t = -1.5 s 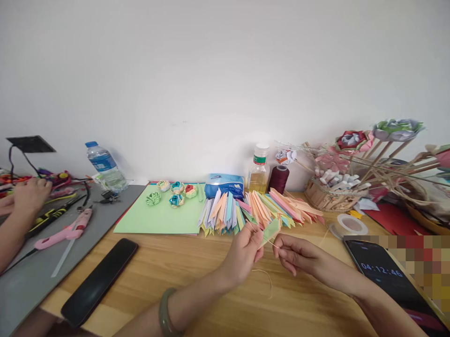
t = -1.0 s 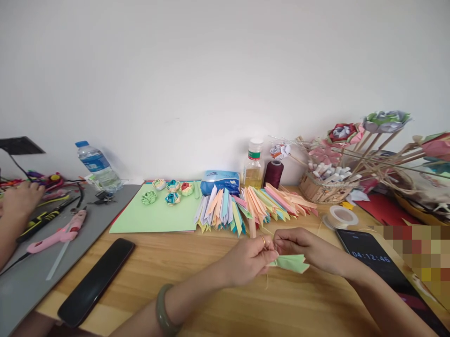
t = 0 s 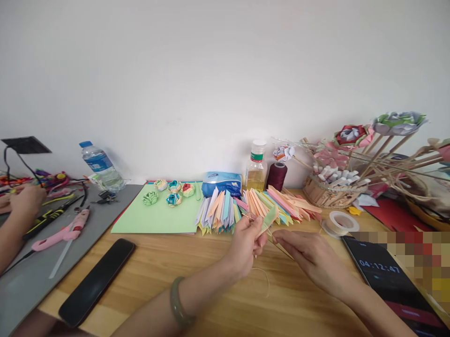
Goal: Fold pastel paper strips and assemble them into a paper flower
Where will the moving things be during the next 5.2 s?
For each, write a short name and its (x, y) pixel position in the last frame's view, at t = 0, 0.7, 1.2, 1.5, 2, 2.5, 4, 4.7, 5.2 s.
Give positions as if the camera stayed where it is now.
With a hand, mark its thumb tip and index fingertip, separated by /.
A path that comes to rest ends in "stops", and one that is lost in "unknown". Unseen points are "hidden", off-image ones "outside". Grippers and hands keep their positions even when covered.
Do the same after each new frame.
green and peach folded paper bundle: (266, 224) (271, 239) (269, 224) (280, 232) (284, 233) (283, 233) (274, 226) (266, 223) (279, 236)
thin yellow string: (276, 244) (279, 247) (279, 241) (291, 236) (282, 232) (282, 230) (274, 225) (268, 224) (279, 232)
left hand: (265, 215)/(259, 226) (271, 234)/(269, 241) (269, 216)/(272, 223) (276, 223)/(275, 227) (282, 230)/(283, 231) (278, 229)/(283, 228) (273, 220)/(269, 223) (263, 217)/(260, 222) (277, 229)/(270, 227)
right hand: (280, 240)/(274, 248) (284, 239)/(281, 246) (284, 232)/(271, 226) (287, 232)/(278, 228) (284, 226)/(289, 240) (284, 224)/(281, 236) (276, 227)/(270, 227) (274, 231)/(266, 227) (286, 241)/(280, 244)

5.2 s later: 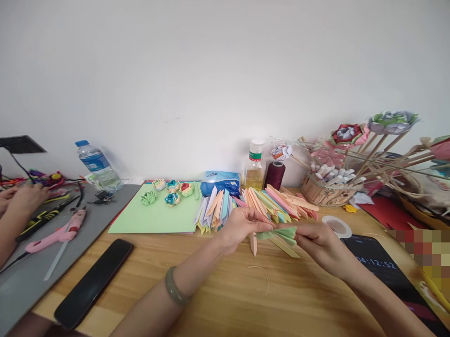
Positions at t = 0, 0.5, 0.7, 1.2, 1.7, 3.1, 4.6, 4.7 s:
green and peach folded paper bundle: (278, 233) (285, 276) (284, 277) (288, 278) (286, 276) (280, 270) (282, 273) (282, 273)
thin yellow string: (277, 229) (280, 263) (278, 261) (279, 258) (279, 256) (275, 247) (278, 254) (279, 253)
left hand: (275, 227)/(268, 225) (282, 267)/(279, 265) (281, 267)/(277, 255) (290, 268)/(283, 266) (283, 264)/(282, 264) (267, 256)/(270, 259) (275, 256)/(272, 263) (276, 257)/(273, 263)
right hand: (284, 238)/(279, 241) (291, 257)/(285, 269) (293, 264)/(287, 276) (282, 251)/(283, 258) (292, 257)/(289, 265) (279, 253)/(273, 259) (291, 257)/(284, 261) (293, 256)/(285, 259)

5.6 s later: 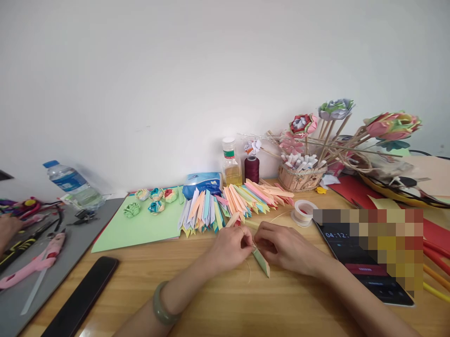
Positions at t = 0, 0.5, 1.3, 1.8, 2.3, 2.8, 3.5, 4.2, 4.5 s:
green and peach folded paper bundle: (260, 258) (260, 259) (259, 260) (253, 249) (252, 247) (253, 241) (251, 254) (250, 260) (250, 260)
left hand: (251, 245)/(250, 246) (252, 248)/(250, 246) (252, 250)/(252, 247) (247, 240)/(252, 245) (244, 242)/(247, 248) (250, 236)/(248, 239) (255, 247)/(250, 239) (258, 254)/(255, 251) (255, 251)/(252, 250)
right hand: (266, 247)/(261, 247) (268, 247)/(265, 252) (266, 247)/(262, 251) (266, 242)/(259, 253) (263, 248)/(262, 264) (265, 242)/(260, 255) (268, 251)/(263, 259) (255, 245)/(252, 244) (253, 251)/(247, 244)

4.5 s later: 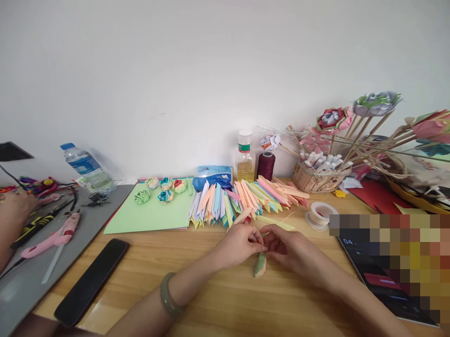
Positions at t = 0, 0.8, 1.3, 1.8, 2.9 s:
green and peach folded paper bundle: (261, 259) (260, 254) (262, 251) (260, 252) (258, 251)
left hand: (266, 250)/(262, 248) (261, 250)/(260, 242) (257, 251)/(261, 246) (256, 247)/(260, 248) (252, 247)/(253, 244)
right hand: (264, 250)/(258, 243) (270, 250)/(268, 255) (269, 256)/(267, 258) (265, 246)/(267, 257) (267, 252)/(259, 257)

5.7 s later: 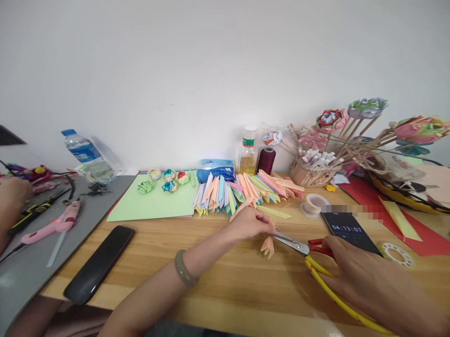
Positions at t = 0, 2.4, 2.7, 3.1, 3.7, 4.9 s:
green and peach folded paper bundle: (268, 242) (272, 209) (265, 205) (258, 211) stops
thin yellow string: (271, 233) (294, 237) hidden hidden hidden hidden
scissors with red and yellow handles: (316, 256) (443, 251) (443, 251) hidden hidden hidden
left hand: (276, 232)/(275, 231) (274, 209)/(270, 208) (264, 206)/(260, 199) (262, 214)/(263, 206) (245, 212)/(257, 207) (264, 216)/(264, 215)

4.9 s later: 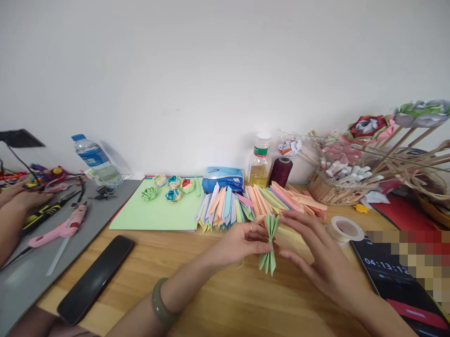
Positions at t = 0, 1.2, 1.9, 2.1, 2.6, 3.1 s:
green and peach folded paper bundle: (270, 243) (273, 243) (269, 246) (271, 248) (266, 226) (270, 248)
left hand: (278, 250)/(277, 244) (265, 251)/(270, 226) (260, 243)/(268, 244) (260, 246)/(270, 253) (258, 245)/(264, 222) (256, 221)/(259, 226)
right hand: (280, 248)/(277, 220) (285, 246)/(277, 245) (277, 249)/(272, 247) (280, 250)/(276, 256) (280, 242)/(275, 217) (279, 240)/(276, 237)

